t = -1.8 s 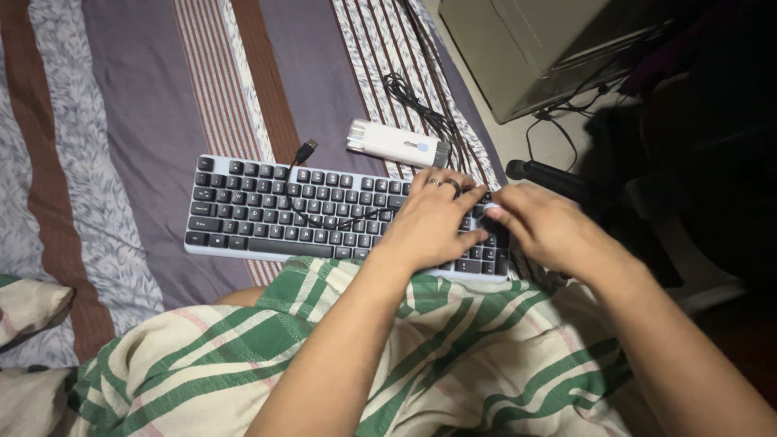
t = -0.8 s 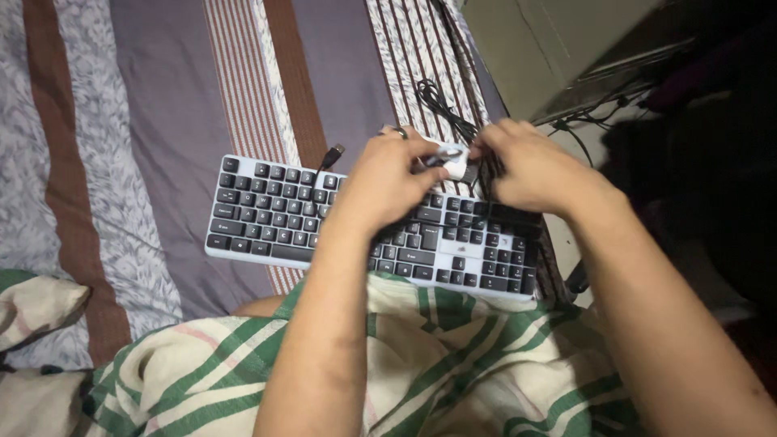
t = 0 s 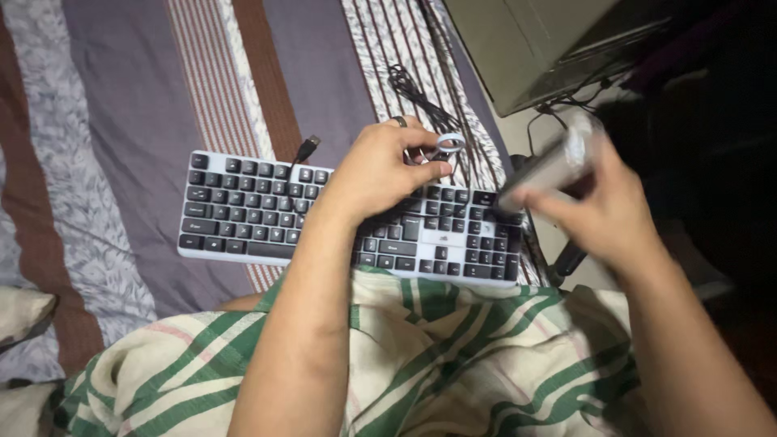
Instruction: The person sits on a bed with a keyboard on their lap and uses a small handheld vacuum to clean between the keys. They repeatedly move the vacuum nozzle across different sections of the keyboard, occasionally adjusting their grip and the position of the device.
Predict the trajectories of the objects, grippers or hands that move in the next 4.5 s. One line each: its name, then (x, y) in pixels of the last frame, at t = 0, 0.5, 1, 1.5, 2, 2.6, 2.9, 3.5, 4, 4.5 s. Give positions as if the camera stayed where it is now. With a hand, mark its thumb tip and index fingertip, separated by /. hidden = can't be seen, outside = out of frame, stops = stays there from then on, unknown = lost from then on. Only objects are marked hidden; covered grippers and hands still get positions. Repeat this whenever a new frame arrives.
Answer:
white keyboard cleaning brush: (549, 168) (554, 227) (534, 236) (531, 233) (517, 239) (509, 234) (548, 225) (543, 227) (545, 228) (535, 225)
light blue ring keycap puller: (448, 144) (471, 159) (482, 161) (480, 165) (480, 161) (475, 161) (475, 159) stops
left hand: (445, 170)/(438, 145) (467, 181)/(461, 157) (474, 184)/(470, 159) (473, 186)/(471, 161) (472, 181)/(468, 156) stops
right hand: (517, 196)/(550, 149) (516, 233)/(555, 203) (509, 243)/(547, 215) (506, 236)/(549, 211) (493, 241)/(533, 218) (492, 238)/(533, 215) (524, 223)/(577, 203) (518, 229)/(568, 205) (520, 231)/(566, 205) (510, 230)/(557, 204)

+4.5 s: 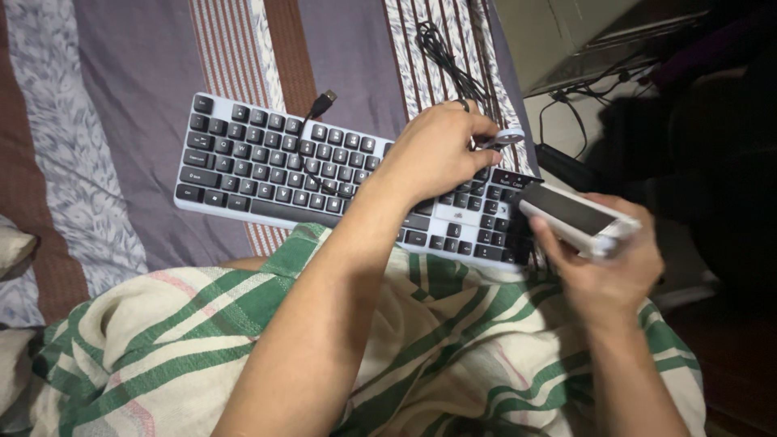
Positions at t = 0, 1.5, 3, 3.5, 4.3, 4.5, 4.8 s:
white keyboard cleaning brush: (574, 218) (550, 117) (515, 94) stops
light blue ring keycap puller: (507, 137) (497, 126) (557, 148) (566, 145) (618, 210) (616, 207) (614, 203)
black keycap: hidden hidden (539, 162) (547, 156) (552, 167) (552, 174) (550, 181)
left hand: (495, 159)/(494, 133) (491, 147)/(485, 122) (543, 180)/(538, 152) (544, 174)/(541, 152) (551, 189)/(559, 158) (550, 194)/(557, 166) (551, 196)/(556, 176)
right hand: (531, 221)/(586, 199) (532, 150)/(569, 102) (566, 150)/(568, 143) (582, 141)/(574, 136) (620, 188)/(615, 185) (600, 187)/(583, 185) (565, 183)/(555, 193)

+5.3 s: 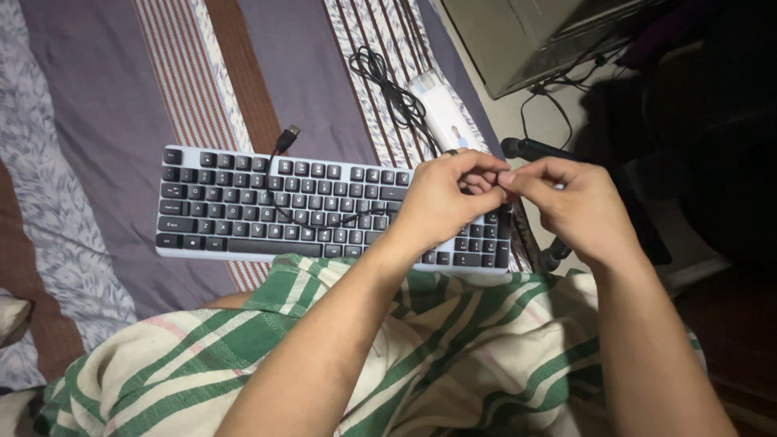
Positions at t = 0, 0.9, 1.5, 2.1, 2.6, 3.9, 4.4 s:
white keyboard cleaning brush: (442, 112) (442, 112) (757, 216) outside outside (776, 320) (753, 322)
black keycap: (499, 177) (454, 136) (527, 164) (579, 189) (571, 201) (577, 209) hidden
left hand: (507, 193)/(505, 170) (457, 151)/(457, 128) (511, 169)/(520, 159) (568, 188)/(581, 188) (559, 201)/(569, 203) (567, 208)/(565, 207) (560, 212)/(563, 211)
right hand: (514, 181)/(512, 188) (465, 139)/(468, 110) (653, 219)/(690, 179) (703, 247)/(771, 216) (679, 257)/(751, 225) (665, 296)/(729, 260) (656, 304)/(719, 266)

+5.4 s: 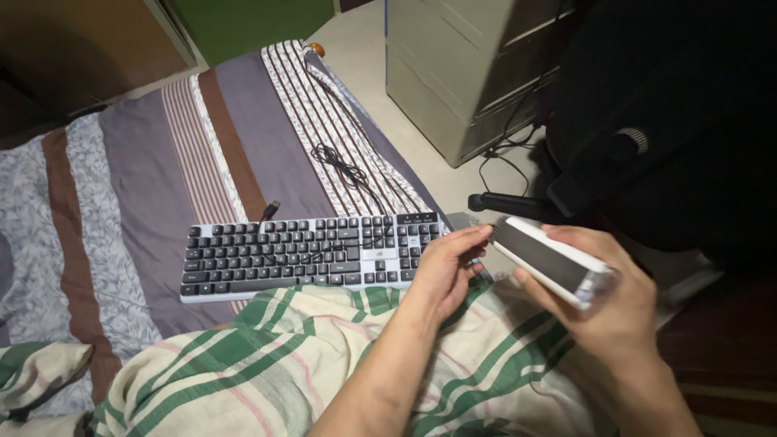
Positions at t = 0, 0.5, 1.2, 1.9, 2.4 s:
white keyboard cleaning brush: (548, 261) (482, 203) (321, 167) (338, 191) (338, 191)
black keycap: hidden (426, 231) (363, 236) (373, 230) (410, 226)
left hand: (482, 232)/(489, 229) (429, 234)/(429, 227) (371, 236)/(368, 225) (380, 234)/(378, 221) (408, 234)/(407, 219)
right hand: (520, 273)/(552, 235) (462, 225)/(486, 189) (332, 196)/(331, 149) (382, 207)/(387, 195) (420, 236)/(415, 218)

